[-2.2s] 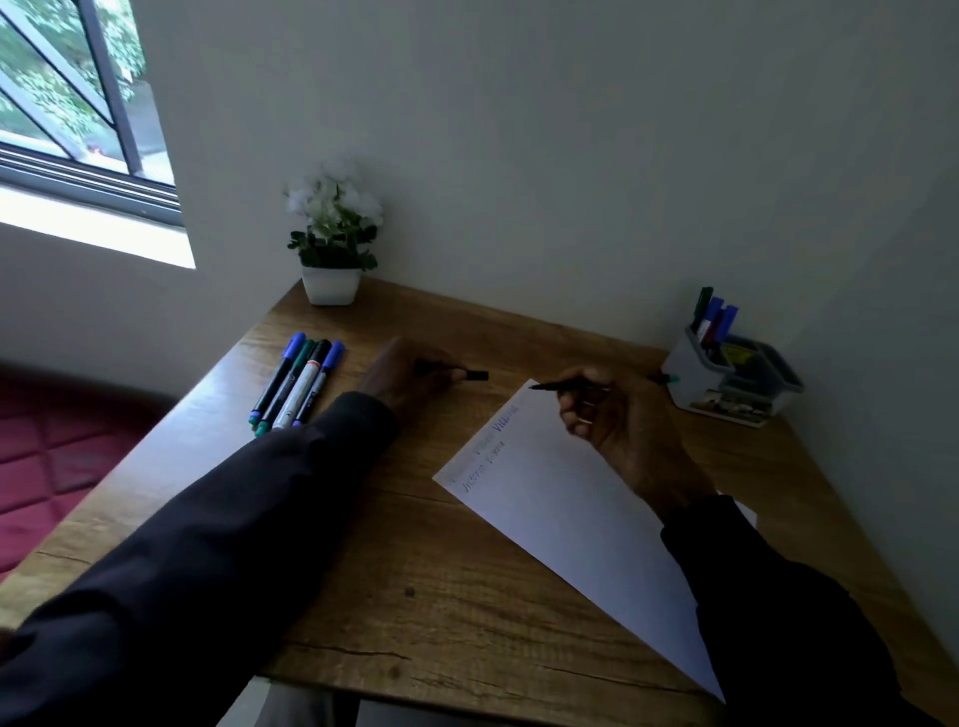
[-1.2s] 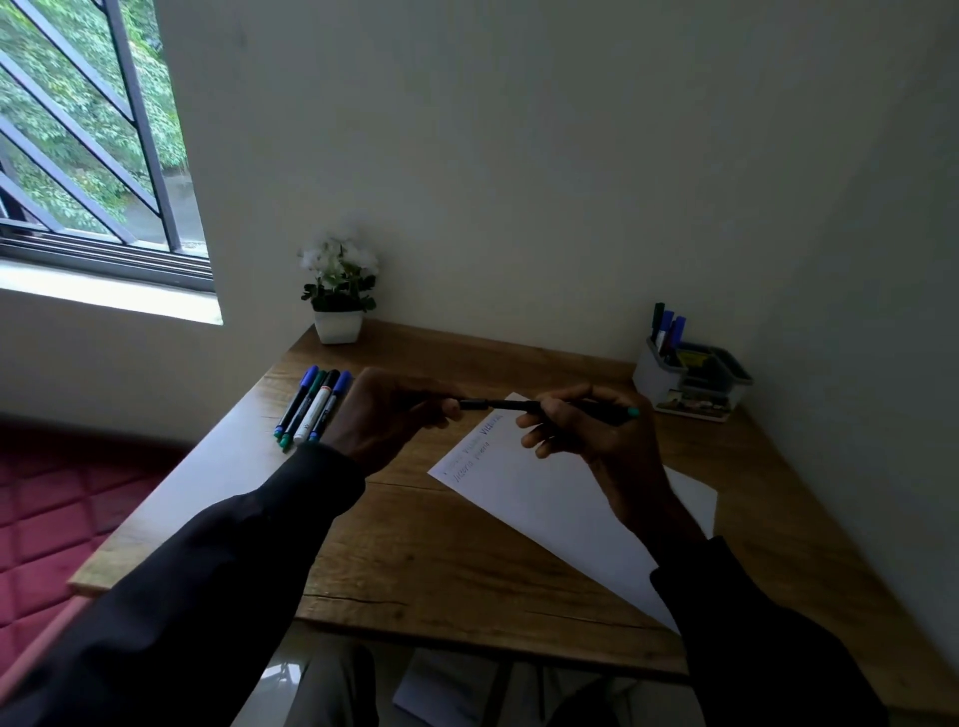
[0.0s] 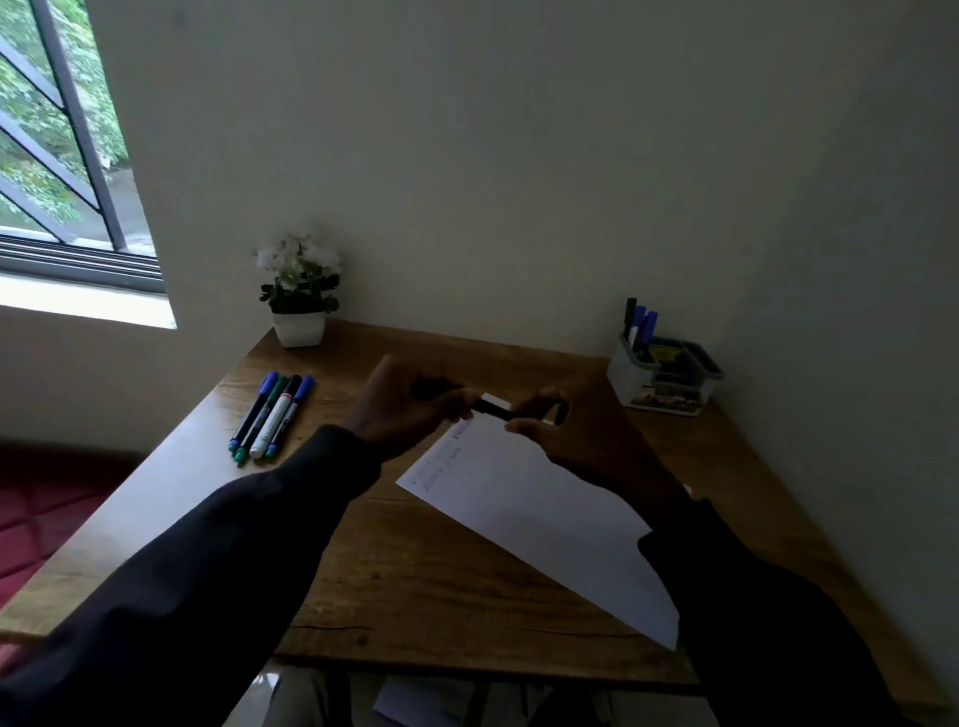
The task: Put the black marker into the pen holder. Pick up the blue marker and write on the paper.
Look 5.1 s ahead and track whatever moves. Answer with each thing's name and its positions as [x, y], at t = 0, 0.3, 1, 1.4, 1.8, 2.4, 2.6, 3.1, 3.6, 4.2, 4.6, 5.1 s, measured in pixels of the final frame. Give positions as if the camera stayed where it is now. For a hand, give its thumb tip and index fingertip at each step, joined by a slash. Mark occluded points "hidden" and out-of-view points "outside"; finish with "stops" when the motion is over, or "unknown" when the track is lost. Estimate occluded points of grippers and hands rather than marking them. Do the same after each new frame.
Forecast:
black marker: [502, 412] [523, 376] [666, 318] [653, 335] stops
blue marker: [289, 415] [289, 415] [289, 415] [289, 415] [289, 415] [289, 415] [289, 415] [289, 415] [286, 421] [378, 440] [394, 393] [483, 391]
left hand: [470, 396]/[473, 397] [501, 358]/[501, 363] [495, 349]/[505, 357] [489, 357]/[499, 363] [485, 353]/[494, 360] [424, 354]/[433, 358] [382, 356]/[388, 361] [256, 389]/[261, 384] [241, 403]/[247, 393] [285, 396]/[291, 386] [347, 402]/[358, 363] [426, 400]/[434, 391]
right hand: [508, 424]/[506, 411] [527, 391]/[527, 375] [650, 332]/[671, 335] [634, 355]/[652, 360] [638, 344]/[656, 353] [634, 331]/[653, 325] [550, 362]/[551, 362] [353, 422]/[358, 424] [278, 404]/[285, 406] [359, 425]/[366, 411] [402, 399]/[394, 388] [480, 369]/[455, 391]

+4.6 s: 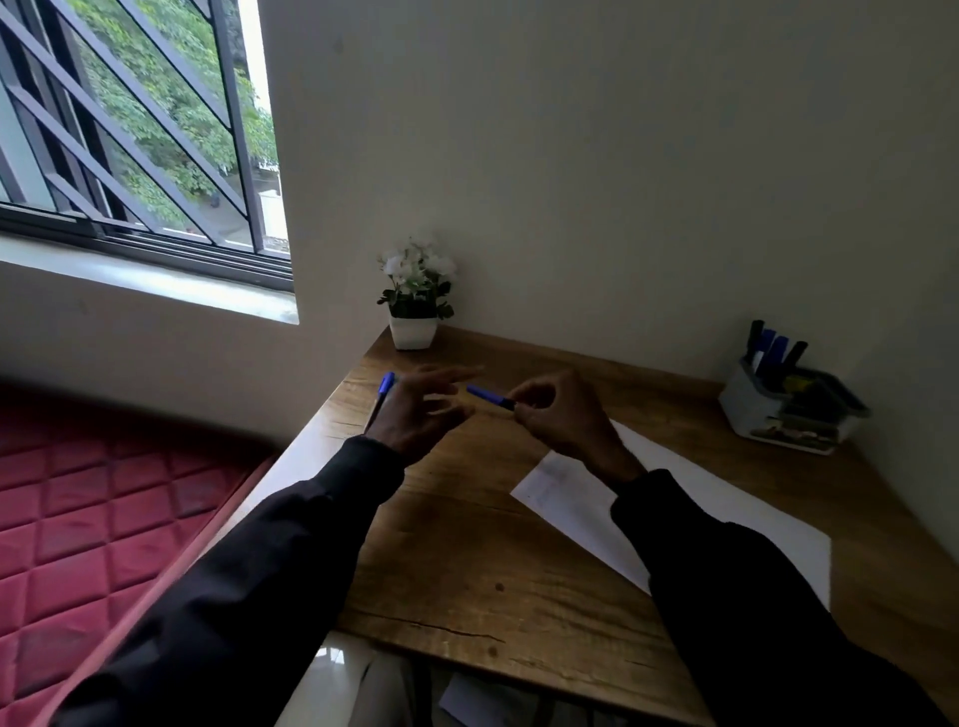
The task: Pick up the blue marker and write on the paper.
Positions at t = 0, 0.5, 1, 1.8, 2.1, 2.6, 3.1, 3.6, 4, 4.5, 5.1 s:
blue marker: [509, 403] [610, 411] [629, 415] [638, 438] stops
left hand: [471, 410]/[482, 373] [551, 415]/[557, 406] [550, 412]/[554, 415] [547, 409]/[543, 398] [549, 445]/[550, 436] [553, 448]/[564, 439] stops
right hand: [518, 411]/[510, 399] [612, 389]/[579, 409] [625, 399]/[586, 409] [593, 440]/[591, 446] [592, 442]/[593, 444] [588, 446]/[593, 451] [587, 451]/[593, 455] [587, 442]/[591, 447] stops

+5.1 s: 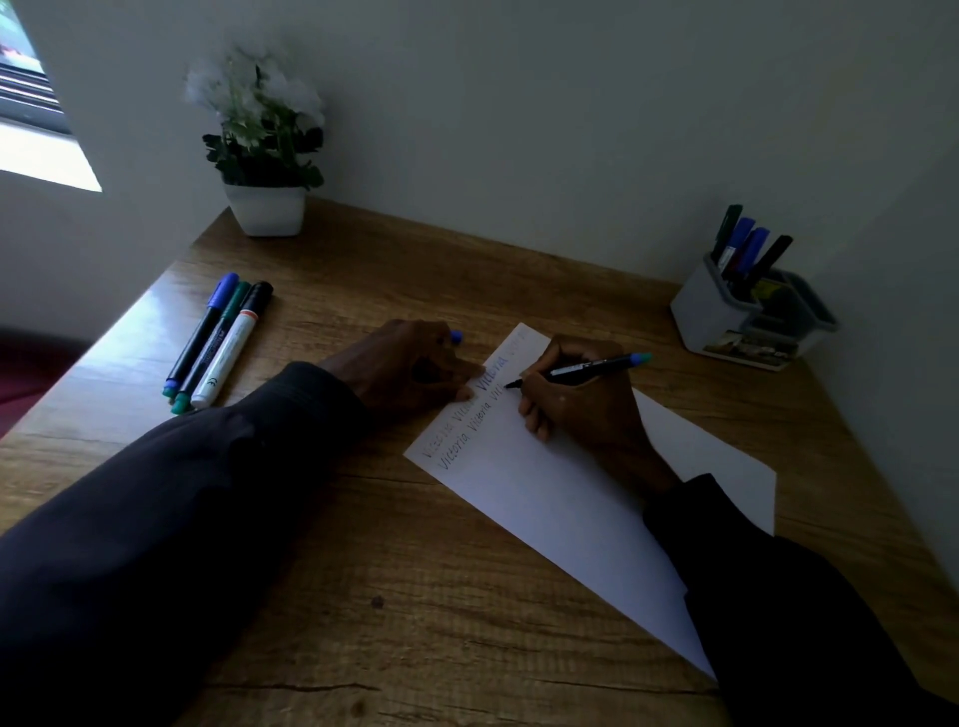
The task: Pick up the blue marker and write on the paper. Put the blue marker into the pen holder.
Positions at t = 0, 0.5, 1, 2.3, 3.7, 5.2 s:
blue marker: [578, 370] [577, 368] [582, 365] [601, 353] [624, 382] [820, 224]
left hand: [467, 383]/[487, 367] [468, 383]/[483, 370] [466, 383]/[476, 367] [443, 333]/[442, 319] [523, 381]/[541, 351] [590, 308]/[588, 326]
right hand: [519, 371]/[525, 378] [520, 369]/[523, 375] [527, 363]/[529, 369] [549, 343]/[542, 343] [611, 381]/[602, 376] [802, 231]/[849, 204]

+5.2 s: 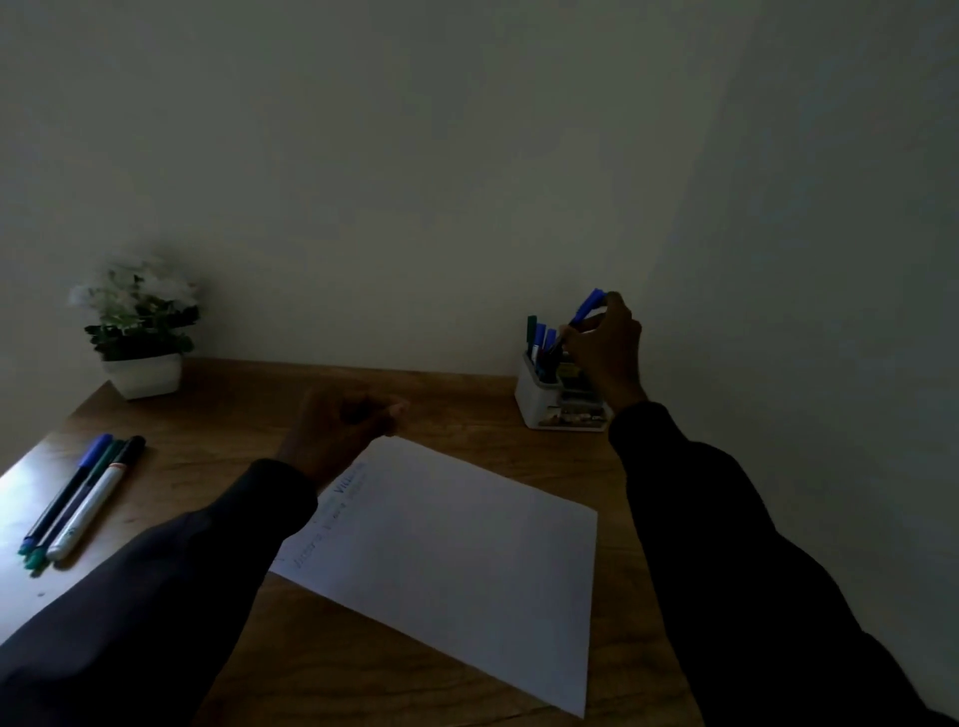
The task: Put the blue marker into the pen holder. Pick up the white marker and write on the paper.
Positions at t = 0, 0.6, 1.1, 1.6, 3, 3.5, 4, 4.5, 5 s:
blue marker: [575, 322] [549, 345] stops
white marker with black cap: [96, 499] [96, 499] [96, 499] [96, 499] [219, 465] [329, 408] [405, 385] [420, 364] [455, 373]
left hand: [400, 409]/[402, 422] [383, 409]/[384, 417] [353, 408]/[354, 415] [240, 436]/[246, 432] [77, 486]/[86, 464] [269, 441]/[281, 420] [346, 417]/[353, 406] [355, 390]/[367, 373] [325, 409]/[330, 395]
right hand: [564, 329]/[588, 307] [539, 339]/[556, 319] [536, 328]/[541, 309] [344, 413]/[338, 420] [211, 480]/[216, 454] [320, 414]/[319, 411] [383, 373]/[361, 392] [399, 360]/[367, 370] [426, 375]/[410, 382]

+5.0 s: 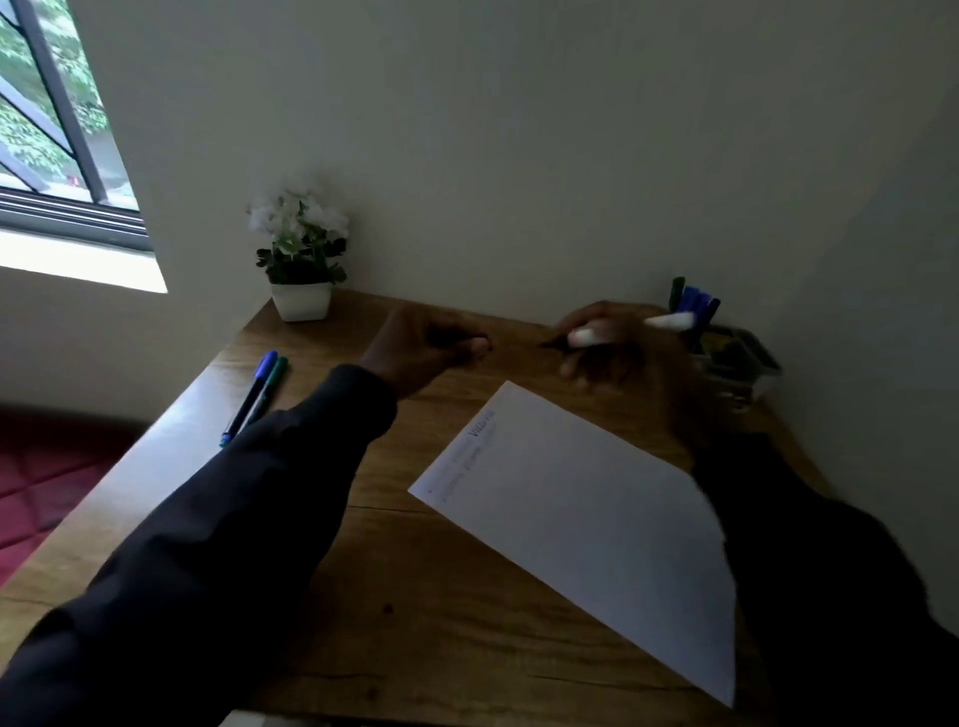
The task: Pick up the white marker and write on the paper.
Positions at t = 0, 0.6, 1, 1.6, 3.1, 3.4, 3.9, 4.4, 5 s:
white marker with black cap: [620, 333] [564, 384] [556, 391] [551, 391] [559, 390] [558, 387] [560, 388] stops
left hand: [478, 354]/[482, 340] [485, 395]/[485, 384] [485, 403]/[489, 388] stops
right hand: [587, 331]/[565, 337] [528, 390]/[528, 395] [519, 399]/[523, 408] [513, 398]/[520, 405] [523, 394]/[529, 403] [524, 387]/[528, 398] [526, 390]/[532, 400] [527, 387]/[532, 396] [529, 383]/[536, 393]

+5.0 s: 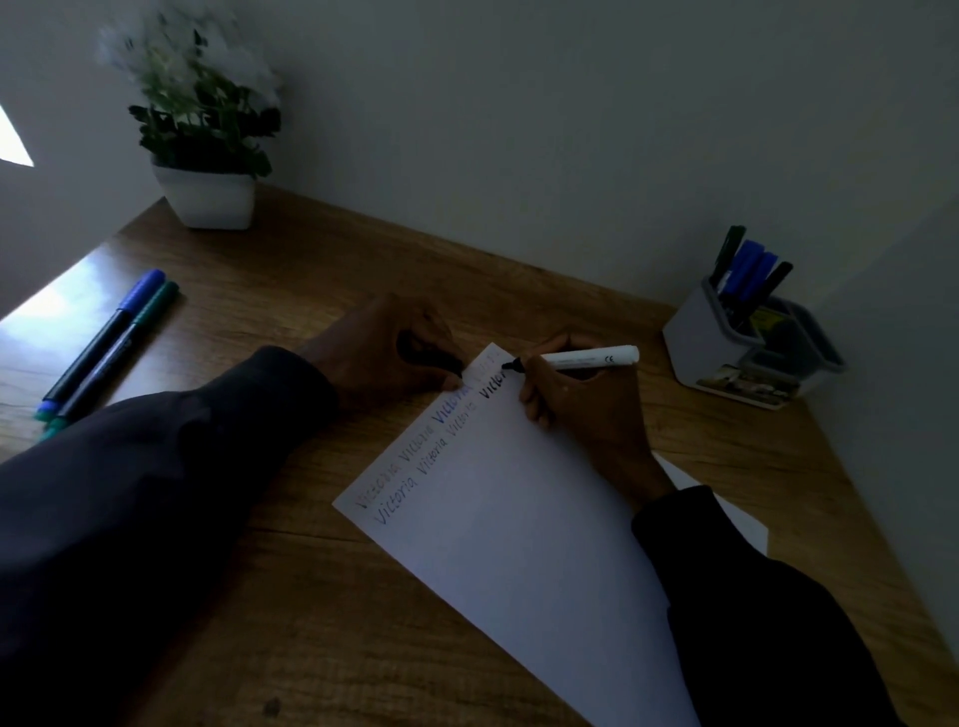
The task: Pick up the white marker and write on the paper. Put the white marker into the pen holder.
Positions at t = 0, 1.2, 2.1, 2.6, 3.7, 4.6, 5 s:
white marker with black cap: [572, 360] [596, 352] [596, 393] [578, 444] [646, 384] [779, 274] [753, 295]
left hand: [454, 376]/[467, 358] [457, 376]/[470, 358] [433, 374]/[454, 341] [457, 440]/[484, 405] [631, 353]/[635, 326] [551, 334]/[559, 321] [532, 336]/[539, 320]
right hand: [523, 352]/[531, 368] [548, 345]/[548, 353] [579, 389]/[555, 370] [565, 444]/[556, 427] [635, 389]/[658, 308] [777, 258]/[831, 199] [732, 295]/[772, 276]

